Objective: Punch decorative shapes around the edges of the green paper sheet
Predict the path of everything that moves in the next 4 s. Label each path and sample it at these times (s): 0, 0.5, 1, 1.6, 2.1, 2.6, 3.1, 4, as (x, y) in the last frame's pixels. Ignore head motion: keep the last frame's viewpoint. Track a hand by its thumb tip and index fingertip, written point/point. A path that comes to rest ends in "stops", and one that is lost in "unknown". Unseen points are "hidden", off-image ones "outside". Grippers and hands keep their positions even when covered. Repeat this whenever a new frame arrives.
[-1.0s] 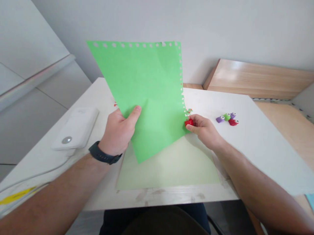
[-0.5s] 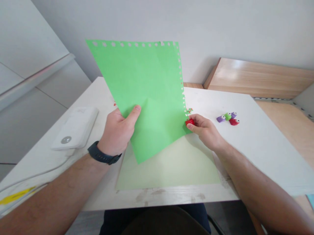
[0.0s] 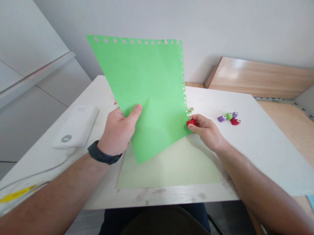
bright green paper sheet: (148, 91) (149, 93) (148, 94) (150, 98) stops
red craft punch: (191, 123) (190, 123) (192, 121) (200, 115) (203, 112) (201, 115) (198, 116) (204, 115)
right hand: (188, 126)/(188, 123) (187, 126)/(187, 123) (189, 123)/(189, 118) (199, 115)/(198, 113) (200, 113)/(200, 109) (199, 119)/(199, 110) (203, 118)/(200, 115) (205, 115)/(206, 113)

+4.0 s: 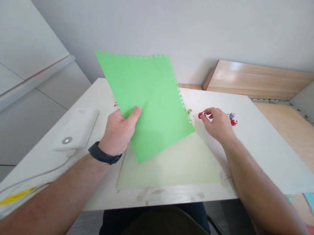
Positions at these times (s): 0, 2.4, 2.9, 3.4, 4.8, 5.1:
bright green paper sheet: (149, 100) hidden (121, 82) (130, 87) (140, 95) (141, 96)
red craft punch: (202, 116) (212, 120) (212, 120) (212, 120) (212, 120) hidden
purple craft punch: hidden hidden hidden hidden (191, 123) (195, 117)

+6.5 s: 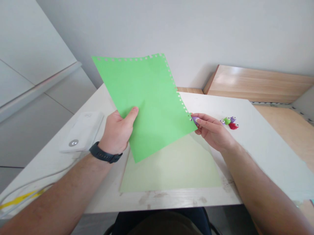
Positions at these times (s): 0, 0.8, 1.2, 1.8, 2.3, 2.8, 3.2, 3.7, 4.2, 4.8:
bright green paper sheet: (146, 101) (146, 100) (146, 100) (145, 100) (145, 100) (145, 96) (145, 93) (145, 93) stops
purple craft punch: (195, 121) (196, 119) (196, 120) (197, 120) (195, 122) (192, 126) (191, 128) stops
right hand: (198, 120)/(193, 116) (199, 119)/(196, 117) (199, 120)/(196, 117) (200, 119)/(197, 117) (198, 122)/(195, 119) (194, 129)/(191, 124) (192, 131)/(188, 125) (190, 131)/(187, 127) (188, 133)/(187, 130) (189, 133)/(187, 130)

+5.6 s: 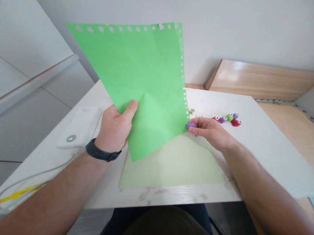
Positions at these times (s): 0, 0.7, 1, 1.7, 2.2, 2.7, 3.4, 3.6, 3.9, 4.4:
bright green paper sheet: (143, 84) (143, 84) (144, 85) (141, 91) (140, 92) (138, 90) (137, 88) (138, 89) (137, 88) (144, 88)
purple craft punch: (191, 126) (190, 126) (191, 127) (195, 119) (195, 119) (194, 121) (192, 121) (192, 120) (193, 118) (199, 112)
left hand: (140, 102)/(139, 98) (141, 103)/(141, 99) (142, 103)/(141, 100) (138, 103)/(138, 99) (137, 102)/(136, 98) (137, 102)/(134, 97) (135, 102)/(132, 96) (136, 102)/(132, 96) (135, 101)/(133, 96) (141, 103)/(139, 94)
right hand: (189, 130)/(189, 128) (187, 130)/(188, 129) (187, 130)/(188, 129) (195, 121)/(193, 119) (196, 119)/(193, 119) (193, 122)/(191, 120) (193, 123)/(192, 119) (192, 122)/(191, 118) (195, 119)/(193, 117) (202, 112)/(198, 112)

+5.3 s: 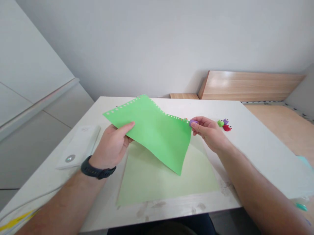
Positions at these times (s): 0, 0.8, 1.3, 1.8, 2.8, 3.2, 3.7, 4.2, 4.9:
bright green paper sheet: (153, 129) (148, 133) (147, 162) (150, 165) stops
purple craft punch: (193, 123) (193, 125) (188, 131) (186, 132) (185, 133) (185, 134) (185, 133) (186, 133) (190, 125)
left hand: (139, 123)/(138, 115) (133, 135)/(128, 122) (113, 184)/(116, 176) (124, 174)/(115, 170) (168, 133)/(168, 135) stops
right hand: (191, 123)/(192, 122) (188, 126)/(189, 125) (183, 134)/(185, 132) (183, 135)/(184, 133) (182, 137)/(183, 134) (181, 138)/(183, 135) (181, 137)/(182, 135) (182, 137)/(183, 134) (187, 126)/(187, 125)

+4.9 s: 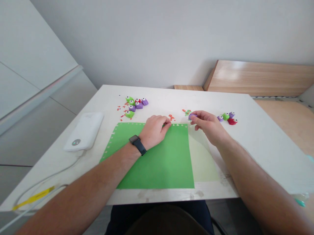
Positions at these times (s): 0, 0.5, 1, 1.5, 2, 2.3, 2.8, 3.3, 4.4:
bright green paper sheet: (151, 153) (151, 153) (151, 153) (151, 153) (152, 153) (156, 159) (162, 163) (158, 170) (156, 175)
purple craft punch: (192, 117) (199, 111) (209, 116) (207, 126) (207, 127) hidden hidden hidden hidden
green craft punch: (130, 114) (130, 114) (130, 114) (130, 114) (130, 114) (130, 114) (130, 114) (130, 114) (143, 104)
left hand: (170, 124)/(170, 127) (170, 125)/(169, 127) (169, 124)/(169, 126) (170, 124)/(169, 126) (170, 120)/(170, 123) (164, 114)/(163, 117) (159, 121)/(159, 121) (158, 124)/(157, 126) (159, 126)/(157, 130)
right hand: (190, 117)/(190, 116) (197, 112)/(197, 112) (207, 118)/(210, 114) (209, 126)/(212, 125) (204, 114)/(207, 119) (201, 116)/(204, 121) (200, 115)/(202, 118) (173, 113)/(176, 107) (145, 104)/(148, 100)

